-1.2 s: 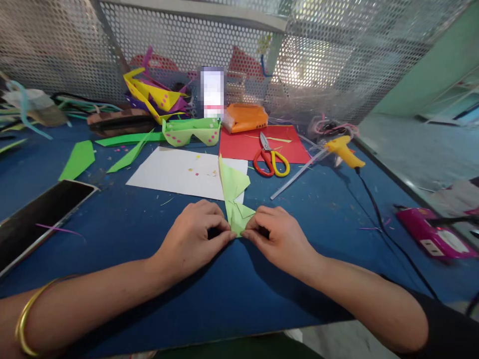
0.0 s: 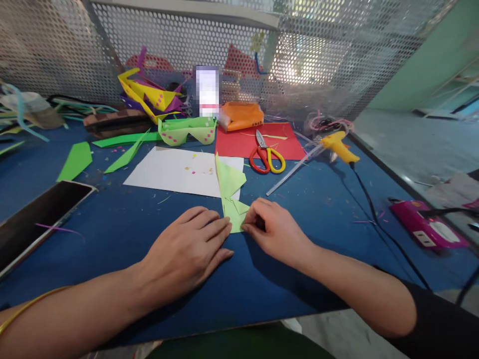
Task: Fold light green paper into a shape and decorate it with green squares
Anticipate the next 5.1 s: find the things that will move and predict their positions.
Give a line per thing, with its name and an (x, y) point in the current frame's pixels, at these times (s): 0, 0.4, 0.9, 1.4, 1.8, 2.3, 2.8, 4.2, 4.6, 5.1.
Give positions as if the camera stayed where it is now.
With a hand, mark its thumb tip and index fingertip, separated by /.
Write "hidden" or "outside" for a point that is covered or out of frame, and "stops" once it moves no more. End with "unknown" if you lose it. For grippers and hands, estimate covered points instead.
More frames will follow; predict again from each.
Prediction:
light green folded paper: (231, 195) (231, 196) (231, 198) (229, 196) (228, 201) (229, 199) (225, 200) (209, 209) (219, 218) (229, 214)
left hand: (233, 248)/(234, 229) (230, 274)/(237, 235) (229, 268)/(234, 232) (236, 279)/(237, 235) (225, 243)/(232, 235) (226, 231)/(224, 238) (183, 209)/(189, 210) (195, 194)/(191, 203) (201, 192)/(202, 198) (222, 243)/(220, 249)
right hand: (247, 224)/(252, 228) (250, 247)/(235, 235) (251, 252)/(238, 234) (250, 254)/(241, 241) (258, 240)/(244, 240) (250, 233)/(240, 232) (280, 175)/(274, 165) (243, 223)/(228, 215) (238, 251)/(235, 250) (244, 241)/(243, 245)

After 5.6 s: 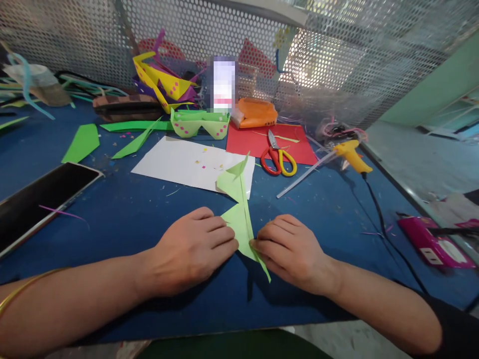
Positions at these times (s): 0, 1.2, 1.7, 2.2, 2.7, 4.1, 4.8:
light green folded paper: (239, 206) (237, 198) (238, 199) (237, 198) (236, 199) (237, 202) (244, 183)
left hand: (233, 245)/(232, 251) (230, 232)/(228, 243) (236, 250)/(243, 236) (242, 266)/(241, 244) (243, 286)/(235, 250) (245, 305)/(244, 249) (249, 218)/(242, 210)
right hand: (259, 247)/(254, 249) (250, 232)/(259, 231) (248, 231)/(258, 229) (247, 232)/(258, 229) (248, 234)/(258, 231) (241, 237)/(258, 232) (244, 206)/(258, 215)

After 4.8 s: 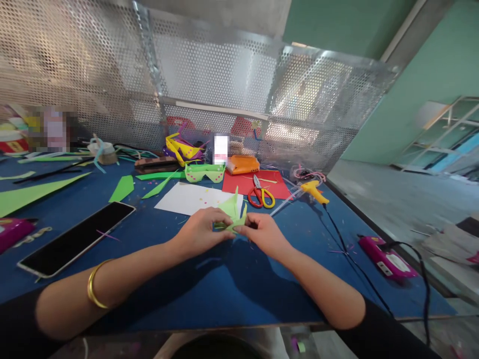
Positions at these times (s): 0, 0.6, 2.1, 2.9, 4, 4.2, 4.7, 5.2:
light green folded paper: (234, 210) (217, 188) (229, 198) (229, 197) (227, 200) (225, 199) (225, 199) (224, 195)
left hand: (236, 233)/(233, 229) (191, 175)/(200, 171) (213, 195)/(212, 201) (211, 192)/(212, 197) (207, 191)/(209, 196) (207, 190)/(208, 195) (207, 190)/(209, 196) (195, 173)/(197, 177)
right hand: (234, 226)/(244, 233) (258, 183)/(250, 188) (253, 189)/(254, 188) (254, 191)/(255, 188) (249, 196)/(250, 194) (248, 197)/(249, 195) (248, 197)/(250, 194) (249, 195)/(252, 192)

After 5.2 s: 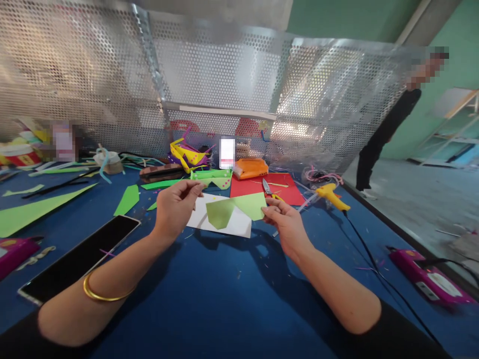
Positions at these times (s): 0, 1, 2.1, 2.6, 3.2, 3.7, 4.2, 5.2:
light green folded paper: (235, 207) (246, 215) (244, 213) (236, 215) (235, 217) (235, 216) (252, 197) (252, 239)
left hand: (203, 185)/(205, 188) (244, 217)/(244, 224) (245, 206)/(246, 207) (233, 185)/(229, 194) (234, 185)/(231, 187) (236, 187)/(228, 188) (216, 164)/(214, 176) (221, 192)/(218, 197)
right hand: (262, 207)/(265, 202) (256, 212)/(253, 213) (257, 211)/(258, 203) (259, 212)/(259, 203) (258, 213)/(258, 203) (259, 213)/(259, 203) (276, 198)/(276, 190) (265, 211)/(262, 207)

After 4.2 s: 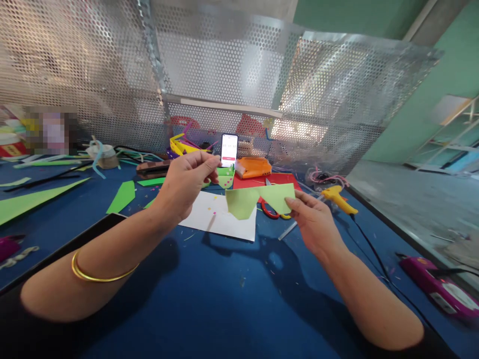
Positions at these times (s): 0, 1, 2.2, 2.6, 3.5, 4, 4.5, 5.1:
light green folded paper: (259, 196) (258, 240) (247, 258) (253, 250) (250, 250) (250, 250) (256, 221) (279, 217)
long green paper strip: (152, 182) (152, 182) (152, 182) (152, 182) (173, 181) (175, 182) (134, 151) (213, 204)
left hand: (220, 159)/(219, 172) (226, 190)/(222, 196) (228, 241)/(226, 256) (233, 238)/(230, 254) (168, 181)/(169, 181) (170, 187)/(162, 186) (125, 159)/(109, 153) (218, 207)/(224, 197)
right hand: (285, 198)/(284, 190) (272, 212)/(268, 207) (231, 237)/(218, 240) (235, 239)/(231, 248) (252, 236)/(240, 232) (252, 237)/(242, 234) (264, 215)/(256, 211) (241, 250)/(238, 219)

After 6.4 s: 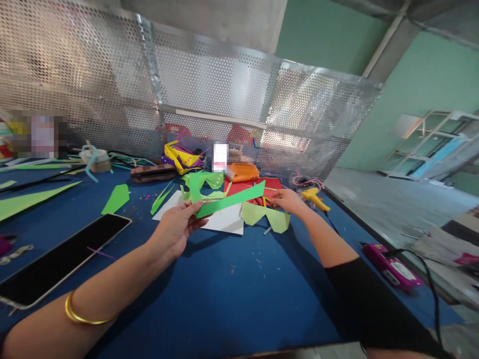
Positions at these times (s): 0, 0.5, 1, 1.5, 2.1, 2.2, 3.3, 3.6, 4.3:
long green paper strip: (221, 203) (208, 201) (202, 198) (193, 197) (200, 211) (203, 210) (176, 192) (177, 192) (223, 207)
red and yellow scissors: (264, 199) (256, 194) (284, 185) (232, 222) (229, 227) (231, 226) (218, 244) (220, 242) (237, 226)
left hand: (203, 203)/(203, 202) (201, 202)/(200, 200) (197, 198)/(197, 197) (207, 202)/(202, 201) (225, 218)/(224, 212) (224, 218)/(224, 211) (201, 199)/(196, 199) (200, 199)/(197, 199) (232, 247)/(231, 253)
right hand: (269, 202)/(271, 198) (257, 202)/(259, 200) (279, 179)/(278, 177) (234, 214)/(248, 203) (224, 221)/(237, 212) (223, 221)/(237, 212) (215, 241)/(218, 235) (215, 240)/(218, 236) (227, 229)/(238, 210)

